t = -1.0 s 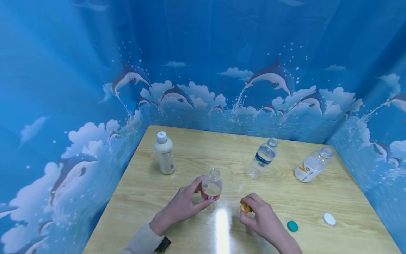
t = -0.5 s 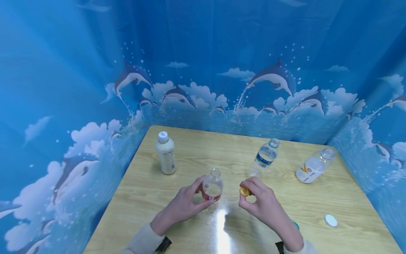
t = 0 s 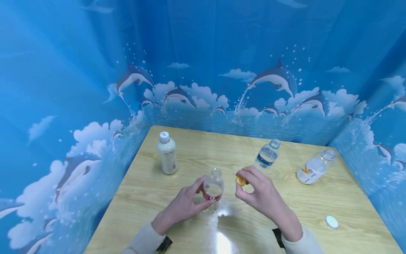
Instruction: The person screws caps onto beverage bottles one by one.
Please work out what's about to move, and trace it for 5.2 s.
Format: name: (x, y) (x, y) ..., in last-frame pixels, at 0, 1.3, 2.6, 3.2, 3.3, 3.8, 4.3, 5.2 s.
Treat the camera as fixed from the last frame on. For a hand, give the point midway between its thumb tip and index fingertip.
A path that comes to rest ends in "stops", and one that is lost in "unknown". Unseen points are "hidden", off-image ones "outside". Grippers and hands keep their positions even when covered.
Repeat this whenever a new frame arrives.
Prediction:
gold bottle cap: (241, 181) (218, 168) (217, 171) stops
right hand: (237, 182) (215, 170) (212, 173) (209, 173) (210, 173) (211, 175) (214, 170) (216, 176)

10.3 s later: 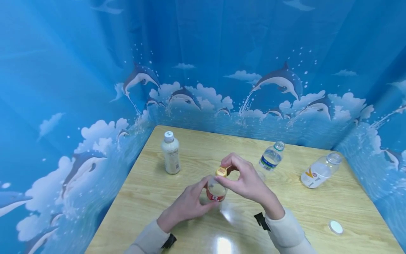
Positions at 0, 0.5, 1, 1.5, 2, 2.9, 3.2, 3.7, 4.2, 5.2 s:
clear bottle with red label: (216, 191) (215, 190) (216, 191) (216, 190) (216, 191) (216, 191) (216, 191) (216, 190) (216, 190) (218, 180)
gold bottle cap: (221, 172) (220, 171) (221, 173) (221, 171) (222, 172) (221, 172) (221, 172) (220, 170) (221, 170) (223, 161)
left hand: (218, 190) (220, 186) (220, 187) (221, 186) (222, 186) (221, 186) (220, 185) (220, 184) (220, 184) (222, 176)
right hand: (218, 175) (216, 173) (218, 175) (219, 175) (220, 174) (220, 176) (217, 174) (219, 172) (220, 171) (221, 162)

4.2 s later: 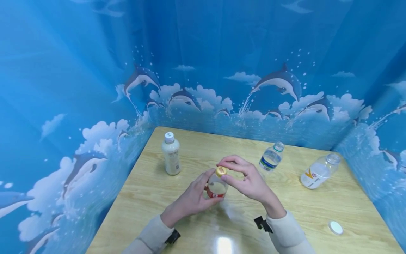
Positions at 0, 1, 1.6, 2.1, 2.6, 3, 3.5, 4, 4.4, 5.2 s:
clear bottle with red label: (216, 190) (218, 180) (218, 162) (217, 155) stops
gold bottle cap: (221, 171) (223, 161) (222, 143) (221, 135) stops
left hand: (220, 184) (222, 176) (222, 159) (221, 150) (219, 146) (211, 151) (215, 164) (241, 179) (254, 172) (265, 163)
right hand: (220, 172) (221, 162) (220, 143) (220, 136) (220, 133) (223, 134) (232, 137) (239, 147) (254, 149) (280, 145)

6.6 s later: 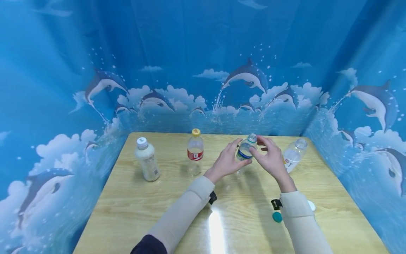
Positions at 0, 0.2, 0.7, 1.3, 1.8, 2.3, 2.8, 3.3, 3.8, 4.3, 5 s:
clear bottle with blue label: (245, 153) (245, 153) (244, 154) (240, 161) (233, 175) (226, 183) stops
left hand: (246, 149) (247, 149) (247, 151) (243, 157) (237, 170) (229, 180) (230, 182) stops
right hand: (252, 142) (251, 142) (250, 143) (246, 150) (238, 166) (231, 175) (232, 178) (232, 178) (232, 180) (243, 179) (274, 202)

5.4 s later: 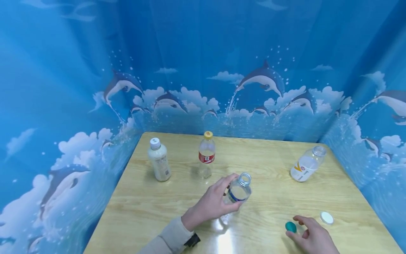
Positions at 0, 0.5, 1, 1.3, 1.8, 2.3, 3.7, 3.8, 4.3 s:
green bottle cap: (291, 227) (291, 227) (289, 227) (288, 227) (285, 219) (278, 194) (245, 177) stops
right hand: (289, 224) (291, 232) (289, 230) (288, 230) (284, 219) (278, 195) (247, 179) (247, 180) (246, 171)

